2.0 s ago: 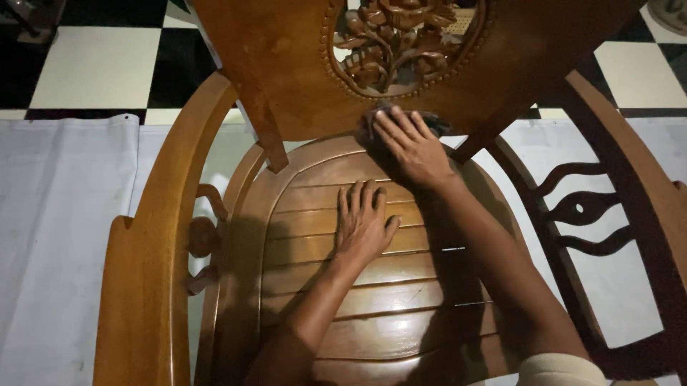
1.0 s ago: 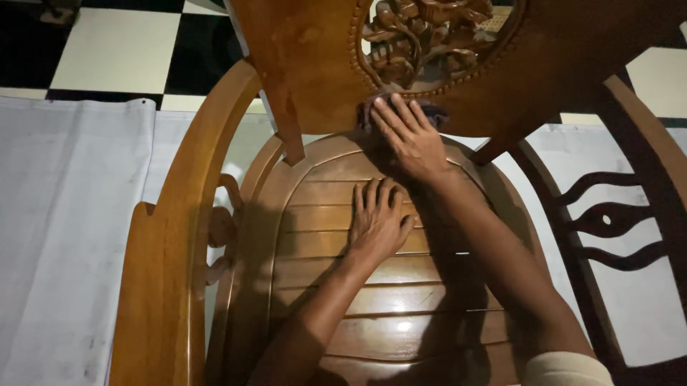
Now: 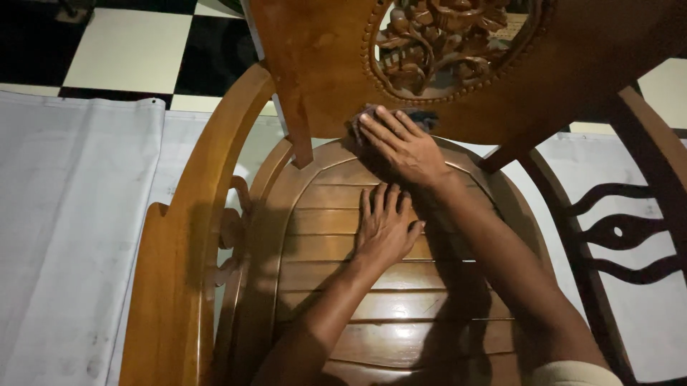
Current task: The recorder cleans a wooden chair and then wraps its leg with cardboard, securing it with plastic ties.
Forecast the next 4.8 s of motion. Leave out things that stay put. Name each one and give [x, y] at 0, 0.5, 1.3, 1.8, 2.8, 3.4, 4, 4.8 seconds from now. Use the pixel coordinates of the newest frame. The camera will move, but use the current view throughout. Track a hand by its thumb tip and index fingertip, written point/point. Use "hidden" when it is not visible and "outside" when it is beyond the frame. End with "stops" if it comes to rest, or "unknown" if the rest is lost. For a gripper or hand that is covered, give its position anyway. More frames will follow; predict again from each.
dark purple cloth: [386, 125] [382, 116] [342, 115] [330, 132] [320, 92] [372, 71] [414, 68] [402, 28]
left hand: [422, 223]/[405, 192] [419, 226]/[404, 197] [414, 232]/[401, 207] [421, 229]/[402, 199] [426, 227]/[413, 186] [407, 210]/[395, 184] [366, 150]/[344, 113] [367, 149]/[344, 112]
right hand: [384, 148]/[363, 125] [380, 138]/[362, 114] [351, 137]/[321, 118] [339, 153]/[310, 137] [350, 102]/[318, 80] [394, 95]/[373, 62] [431, 93]/[413, 59] [419, 52]/[410, 13]

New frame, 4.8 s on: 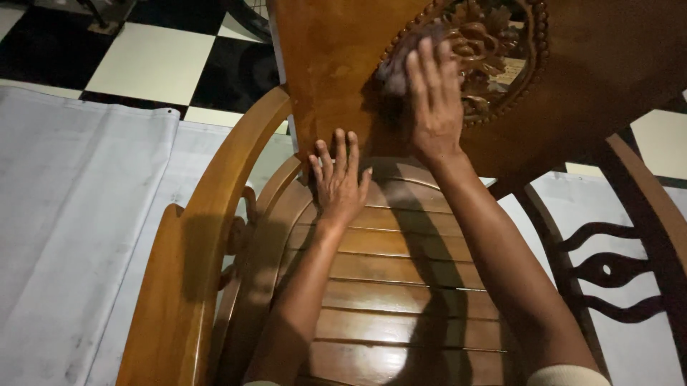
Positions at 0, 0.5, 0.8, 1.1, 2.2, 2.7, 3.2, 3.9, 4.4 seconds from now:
dark purple cloth: [408, 64] [371, 63] [335, 54] [315, 46] [307, 25] hidden hidden [551, 91] [605, 71]
left hand: [369, 171]/[350, 135] [364, 176]/[349, 150] [357, 186]/[350, 162] [353, 188]/[349, 154] [362, 175]/[348, 141] [366, 173]/[345, 136] stops
right hand: [422, 86]/[416, 52] [399, 72]/[386, 40] [341, 83]/[331, 46] [331, 74]/[318, 33] [331, 47]/outside unknown

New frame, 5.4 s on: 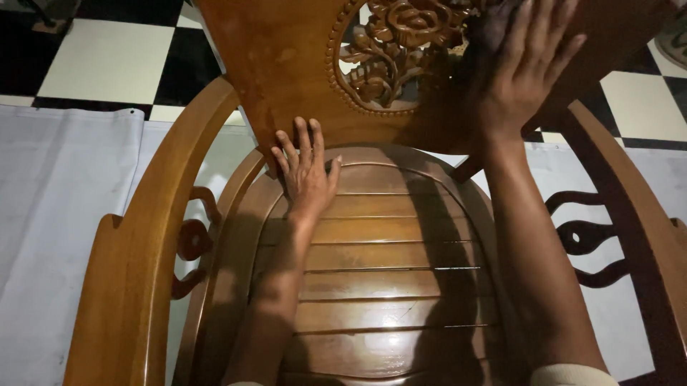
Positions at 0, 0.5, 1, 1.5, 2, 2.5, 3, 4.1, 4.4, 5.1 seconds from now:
dark purple cloth: [502, 21] [466, 15] [477, 21] [488, 27] [498, 33] [433, 27] [348, 63] [419, 47] [397, 67] [345, 80]
right hand: [510, 45]/[529, 4] [492, 31]/outside unknown

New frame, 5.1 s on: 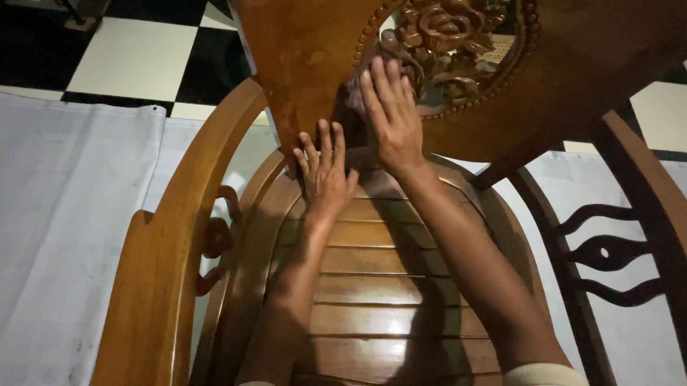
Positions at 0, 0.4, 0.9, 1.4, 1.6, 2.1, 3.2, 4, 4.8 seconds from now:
dark purple cloth: [370, 84] [423, 55] [499, 71] [442, 103] [408, 116] [396, 191] [436, 291] [296, 321] [472, 317]
left hand: [355, 168]/[336, 125] [358, 162]/[335, 125] [359, 161]/[337, 125] [360, 161]/[337, 124] [358, 162]/[336, 125] [351, 161]/[336, 127] outside/[345, 358] outside outside
right hand: [372, 100]/[368, 70] [441, 67]/[430, 38] [485, 93]/[496, 64] [430, 124]/[441, 99] [404, 148]/[402, 121] [373, 208]/[380, 181] [415, 332]/[428, 303] outside/[259, 376] [482, 378]/[494, 347]

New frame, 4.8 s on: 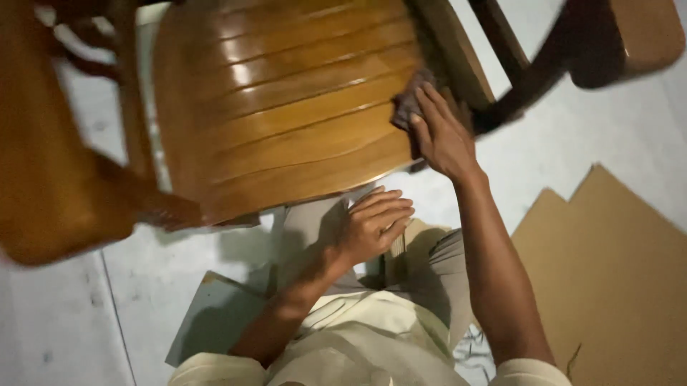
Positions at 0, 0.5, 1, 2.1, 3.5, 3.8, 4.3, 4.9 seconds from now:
curled corrugated cardboard piece: [395, 262] [395, 262] [409, 273] [481, 226] [446, 167] [446, 158] [440, 158] [434, 150]
left hand: [405, 219]/[408, 210] [447, 211]/[448, 206] [472, 241]/[474, 234] [438, 224]/[463, 219] [438, 168]/[441, 164] [430, 162]/[429, 153] [427, 169]/[425, 162] [435, 155]/[420, 146]
right hand: [417, 118]/[422, 89] [422, 122]/[428, 91] [494, 254]/[493, 251] [498, 224]/[494, 218] [450, 188]/[457, 159] [445, 177]/[455, 158] [447, 169]/[464, 151] [437, 162]/[463, 145]

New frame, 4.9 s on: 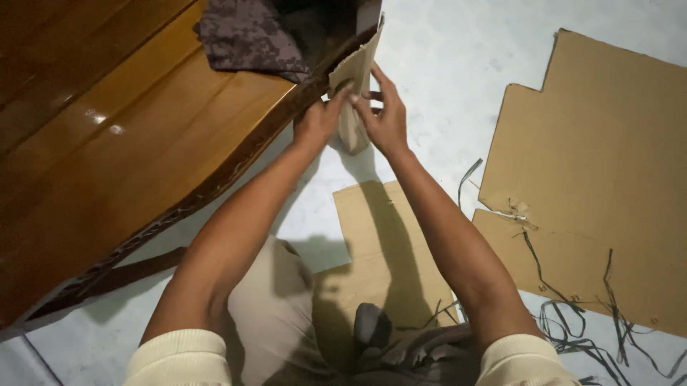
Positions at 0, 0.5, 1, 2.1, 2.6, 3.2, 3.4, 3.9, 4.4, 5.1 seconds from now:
curled corrugated cardboard piece: [353, 86] [354, 74] [349, 90] [333, 83] [343, 67] [351, 96] [354, 99] [364, 102] [367, 106] [354, 61]
black plastic tie: [460, 191] [460, 191] [460, 191] [474, 198] [488, 182] [481, 162] stops
black plastic tie: hidden hidden hidden [580, 375] [580, 375] [580, 375] [580, 375] [580, 375] [591, 378] [554, 126]
left hand: [350, 90]/[335, 87] [364, 90]/[339, 72] [373, 81]/[356, 78] [346, 84]/[322, 79] [359, 80]/[353, 80] [354, 80]/[346, 73] [353, 87]/[339, 75] [363, 89]/[347, 76] [368, 89]/[352, 82] [366, 75]/[357, 85]
right hand: [352, 97]/[374, 61] [351, 101]/[364, 66] [366, 136]/[376, 108] [481, 240]/[485, 239] [512, 226]/[511, 223] [537, 325]/[533, 326] [563, 339]/[561, 347] [574, 343]/[586, 364] [575, 377]/[569, 380] [564, 124]/[562, 133]

